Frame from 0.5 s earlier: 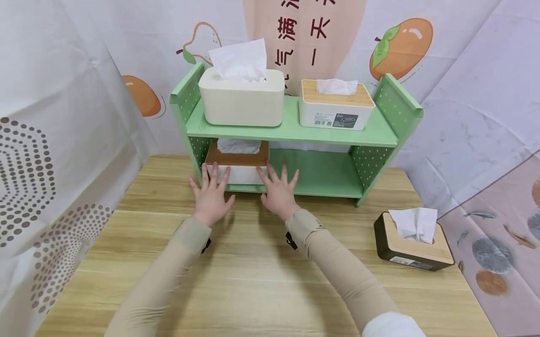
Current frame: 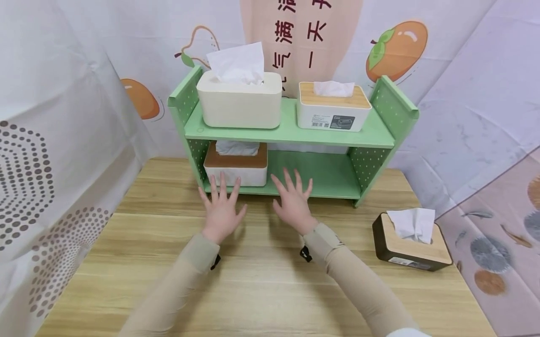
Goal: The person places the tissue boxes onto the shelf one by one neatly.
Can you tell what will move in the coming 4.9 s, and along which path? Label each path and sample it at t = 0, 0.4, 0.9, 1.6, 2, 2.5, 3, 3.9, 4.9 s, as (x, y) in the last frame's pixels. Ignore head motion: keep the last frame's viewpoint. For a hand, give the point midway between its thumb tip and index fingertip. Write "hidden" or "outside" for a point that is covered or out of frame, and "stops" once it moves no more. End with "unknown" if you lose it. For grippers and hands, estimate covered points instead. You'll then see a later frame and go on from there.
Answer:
black tissue box with wooden lid: (412, 243) (412, 243) (412, 243) (412, 243) (412, 243) (412, 243) (409, 243) (379, 241) (354, 236)
left hand: (240, 193) (256, 207) (277, 218) unknown
right hand: (271, 188) (291, 202) (314, 209) (368, 210) (426, 208) (451, 232) (445, 233) (409, 228) (378, 231)

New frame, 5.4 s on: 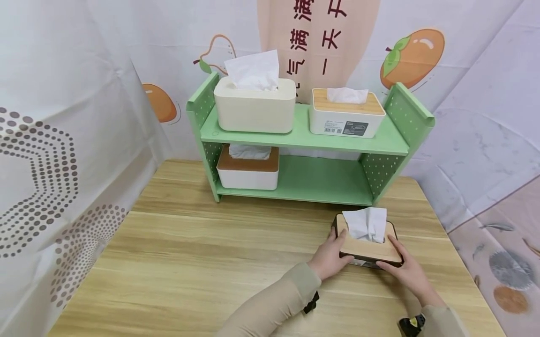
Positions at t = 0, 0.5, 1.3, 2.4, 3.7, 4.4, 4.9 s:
black tissue box with wooden lid: (365, 241) (363, 238) (348, 222) (326, 199) (329, 188) (330, 182) hidden
left hand: (350, 244) (346, 242) (329, 229) (307, 206) (310, 201) (317, 216) unknown
right hand: (385, 251) (383, 248) (366, 234) (343, 209) (347, 206) (337, 216) unknown

